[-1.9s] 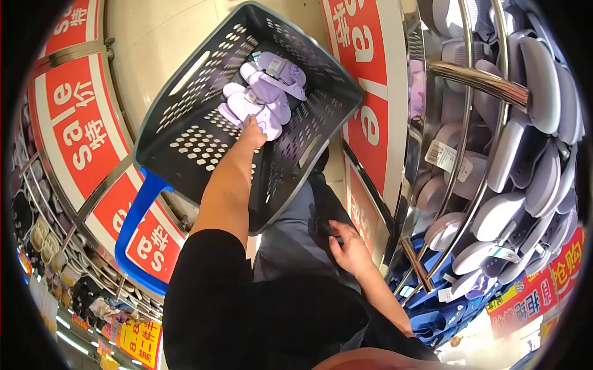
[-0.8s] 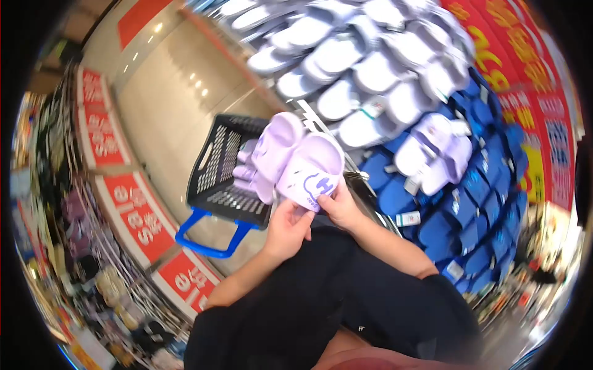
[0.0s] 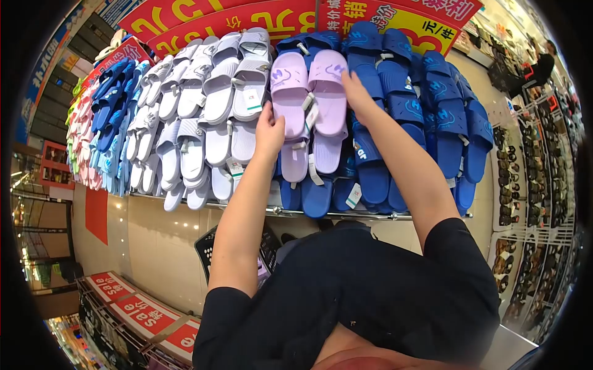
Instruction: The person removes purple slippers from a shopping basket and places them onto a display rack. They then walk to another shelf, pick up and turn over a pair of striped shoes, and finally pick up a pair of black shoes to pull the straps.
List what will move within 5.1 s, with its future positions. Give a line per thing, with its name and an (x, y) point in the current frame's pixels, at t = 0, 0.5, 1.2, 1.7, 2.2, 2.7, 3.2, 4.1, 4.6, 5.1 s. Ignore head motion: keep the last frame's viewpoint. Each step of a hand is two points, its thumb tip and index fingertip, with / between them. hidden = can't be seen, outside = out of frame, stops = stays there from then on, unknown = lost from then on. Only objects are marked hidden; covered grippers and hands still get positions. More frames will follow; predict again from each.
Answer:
pair of purple slippers: (309, 91) (307, 107) stops
pair of purple slippers: (246, 250) (246, 250) (246, 250) (249, 250) (251, 251) (251, 255) (243, 239) (317, 61) (305, 50) (306, 56)
left hand: (284, 120)/(275, 105) (254, 249)/(254, 244) (262, 269)/(263, 268) (256, 261)/(248, 264) (260, 256)/(259, 257) (253, 266)/(256, 265) (252, 256)/(258, 257) (280, 75)/(268, 64) (284, 213)/(284, 205) (269, 278)/(269, 275)
right hand: (344, 73)/(348, 75) (290, 158)/(292, 130) (263, 260)/(253, 254) (276, 254)/(272, 247) (282, 250)/(280, 244) (274, 264)/(270, 258) (257, 255)/(250, 248) (357, 40)/(334, 46) (330, 65)/(338, 57) (252, 187)/(245, 170)

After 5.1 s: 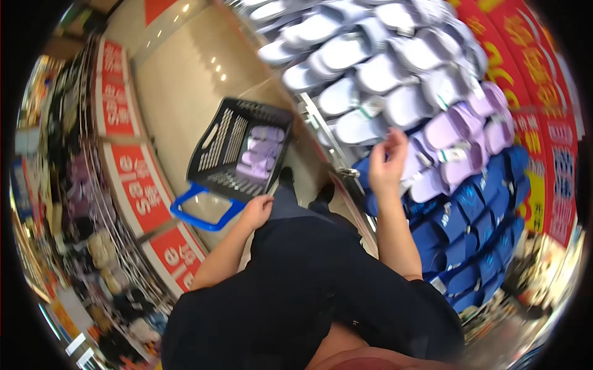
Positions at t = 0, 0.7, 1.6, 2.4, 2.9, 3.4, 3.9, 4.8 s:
pair of purple slippers: (257, 162) (257, 162) (249, 170) (331, 172) (450, 160) (433, 148) (442, 162) (442, 163)
left hand: (271, 203)/(272, 200) (254, 175)/(253, 174) (257, 174)/(252, 174) (282, 186)/(278, 172) (432, 160)/(439, 125) (429, 175)/(427, 136) (394, 183)/(397, 150) (260, 172)/(258, 173)
right hand: (378, 146)/(391, 129) (287, 188)/(288, 175) (289, 203)/(291, 194) (346, 205)/(350, 176) (484, 197)/(475, 182) (462, 172)/(462, 178) (427, 198)/(464, 198) (308, 162)/(320, 135)

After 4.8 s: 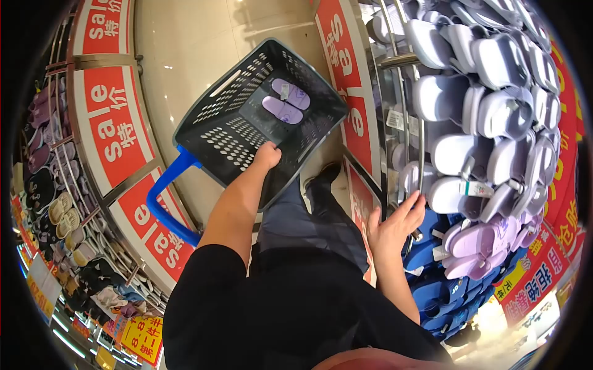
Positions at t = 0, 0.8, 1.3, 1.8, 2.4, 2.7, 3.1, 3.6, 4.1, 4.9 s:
black shopping basket with blue handle: (259, 125) (259, 125) (259, 125) (259, 125) (259, 125) (259, 125) (259, 125) (259, 125) (259, 125) (247, 124)
pair of purple slippers: (286, 101) (286, 102) (287, 130) (364, 207) (473, 273) (522, 275) (500, 218) (513, 241) hidden hidden
left hand: (278, 149)/(273, 146) (289, 124)/(285, 122) (276, 124)/(278, 128) (351, 234)/(355, 237) (449, 294)/(485, 265) (512, 287)/(536, 255) (451, 274)/(471, 257) (304, 278)/(286, 260) (221, 290)/(206, 275) (243, 278)/(247, 276)
right hand: (382, 209)/(417, 192) (393, 183)/(424, 183) (384, 193)/(425, 191) (361, 278)/(393, 234) (472, 320)/(490, 292) (516, 307)/(520, 293) (501, 240)/(504, 236) (511, 266)/(506, 262) (431, 281)/(482, 296) (175, 240)/(162, 219)

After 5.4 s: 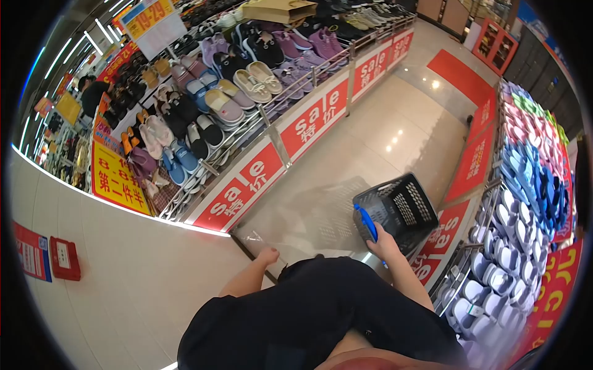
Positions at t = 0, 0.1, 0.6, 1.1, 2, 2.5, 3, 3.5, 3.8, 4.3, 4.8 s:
black shopping basket with blue handle: (397, 215) (394, 208) (386, 197) (374, 187) (368, 179) (366, 180) (370, 176) (373, 173) (374, 167) (376, 155) (376, 149)
left hand: (277, 254)/(277, 256) (279, 243)/(280, 244) (281, 274)/(280, 272) (286, 265)/(287, 265) (296, 299)/(296, 299) (291, 303)/(292, 304) (286, 300)/(287, 305) (242, 216)/(244, 217) (250, 240)/(252, 244) (242, 231)/(245, 236) (257, 239)/(257, 241)
right hand: (369, 241)/(375, 224) (377, 248)/(381, 230) (403, 244)/(415, 230) (408, 224)/(417, 213) (407, 201)/(411, 205) (405, 201)/(409, 204) (393, 197)/(399, 201) (381, 187)/(386, 192) (377, 174)/(383, 181) (378, 158)/(383, 166) (382, 150)/(386, 158)

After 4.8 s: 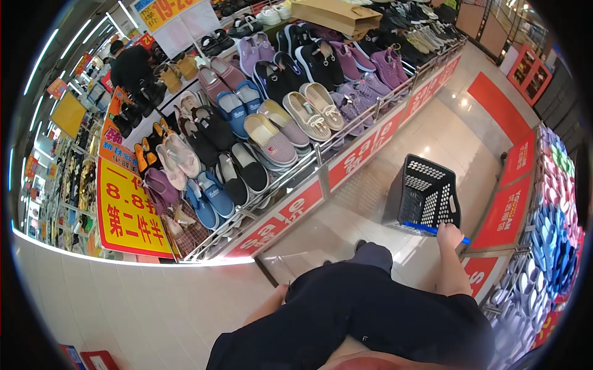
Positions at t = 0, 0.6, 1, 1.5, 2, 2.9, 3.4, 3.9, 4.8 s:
black shopping basket with blue handle: (423, 194) (426, 193) (421, 180) (418, 146) (418, 137) (404, 137) (408, 131) (410, 125) (400, 135)
left hand: (294, 289)/(293, 289) (287, 269)/(289, 271) (289, 288)/(288, 290) (295, 229)/(293, 229) (314, 197)/(311, 194) (309, 171)/(309, 168) (296, 162)/(296, 159) (304, 185)/(304, 185) (287, 129)/(279, 125)
right hand: (446, 224)/(446, 230) (446, 224)/(446, 231) (449, 224)/(450, 230) (453, 207)/(453, 211) (452, 198)/(452, 202) (448, 189)/(448, 189) (443, 177)/(443, 179) (445, 172)/(446, 174) (442, 175)/(443, 178)

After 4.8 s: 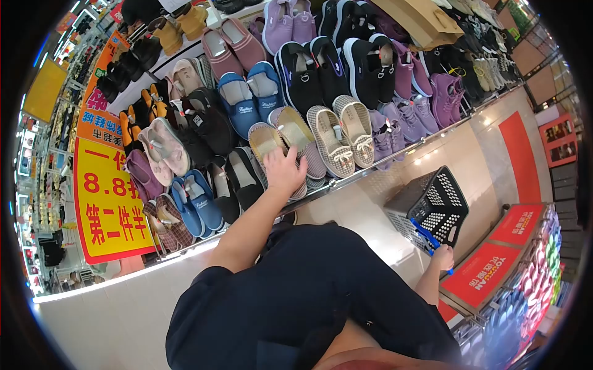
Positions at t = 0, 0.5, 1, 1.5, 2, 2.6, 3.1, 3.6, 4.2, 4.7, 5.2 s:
black shopping basket with blue handle: (429, 209) (418, 222) (403, 232) (392, 219) stops
pair of pink striped slip-on shoes: (287, 151) (288, 151) (285, 151) (201, 167) (193, 191) (203, 194) (208, 190) (242, 191) (312, 175) (240, 162) (242, 170)
left hand: (304, 159)/(295, 149) (295, 148)/(288, 152) (286, 143)/(284, 139) (188, 159)/(195, 146) (178, 180)/(190, 168) (192, 188)/(191, 183) (192, 184)/(193, 172) (224, 178)/(231, 171) (286, 183)/(289, 183) (219, 158)/(239, 142) (225, 166)/(243, 151)
right hand: (446, 246)/(445, 247) (416, 274)/(413, 276) (413, 284)/(410, 286) (409, 253)/(410, 250) (303, 194)/(297, 177) (282, 182)/(285, 158) (277, 182)/(279, 158) (246, 172)/(255, 150) (319, 154)/(305, 151) (266, 200)/(275, 149) (249, 222)/(226, 188)

